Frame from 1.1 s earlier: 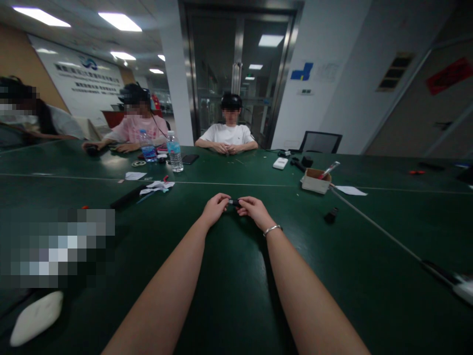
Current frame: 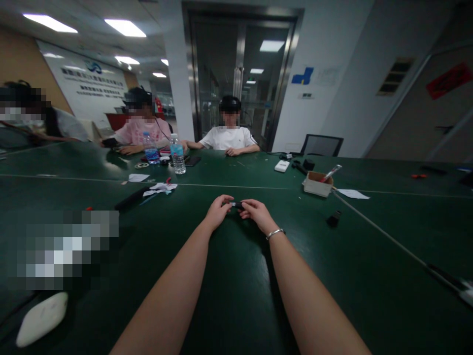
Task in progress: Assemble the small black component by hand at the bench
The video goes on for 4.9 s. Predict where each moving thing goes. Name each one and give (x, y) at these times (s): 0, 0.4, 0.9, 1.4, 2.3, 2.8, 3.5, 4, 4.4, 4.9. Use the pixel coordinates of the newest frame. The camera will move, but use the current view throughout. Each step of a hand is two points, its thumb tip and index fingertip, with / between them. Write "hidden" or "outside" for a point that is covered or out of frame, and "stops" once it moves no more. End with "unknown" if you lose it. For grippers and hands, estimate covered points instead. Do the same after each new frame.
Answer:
left hand: (230, 204)/(233, 199) (230, 202)/(233, 199) (231, 199)/(233, 200) (231, 205)/(233, 199) (232, 202)/(232, 203) (231, 200)/(231, 203) (235, 203)/(233, 205) (233, 202)/(233, 208) (233, 200)/(232, 210) (232, 196)/(229, 213)

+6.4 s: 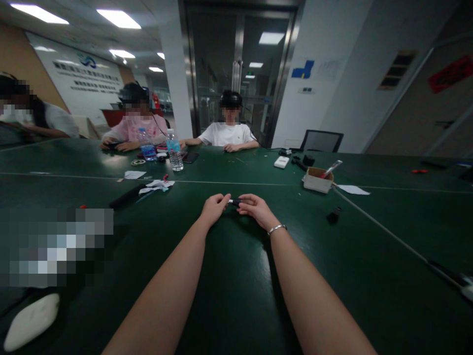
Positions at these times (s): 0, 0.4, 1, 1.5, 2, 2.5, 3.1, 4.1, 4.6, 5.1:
left hand: (230, 195)/(226, 205) (229, 194)/(224, 208) (229, 194)/(225, 208) (230, 195)/(228, 205) (232, 199)/(230, 199) stops

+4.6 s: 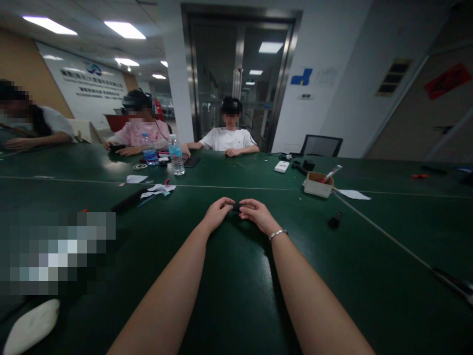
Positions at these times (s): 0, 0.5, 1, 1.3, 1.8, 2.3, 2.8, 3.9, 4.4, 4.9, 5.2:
right hand: (240, 209)/(241, 203) (240, 211)/(240, 203) (239, 206)/(240, 204) (240, 210)/(243, 194) (241, 205)/(243, 194) (241, 204)/(240, 200) stops

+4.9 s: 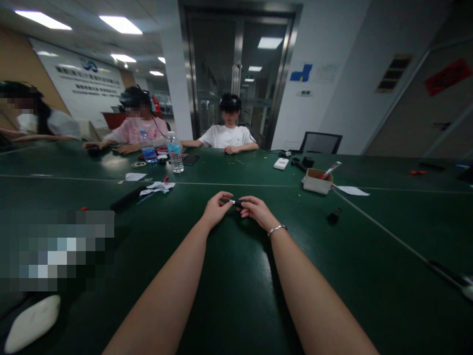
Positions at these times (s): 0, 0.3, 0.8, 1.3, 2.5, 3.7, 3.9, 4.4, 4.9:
left hand: (233, 202)/(232, 196) (232, 199)/(232, 198) (235, 202)/(233, 201) (234, 200)/(232, 199) (232, 200)/(232, 200) (232, 201)/(232, 200) (232, 202)/(232, 200) (232, 200)/(231, 202) (231, 198)/(230, 206)

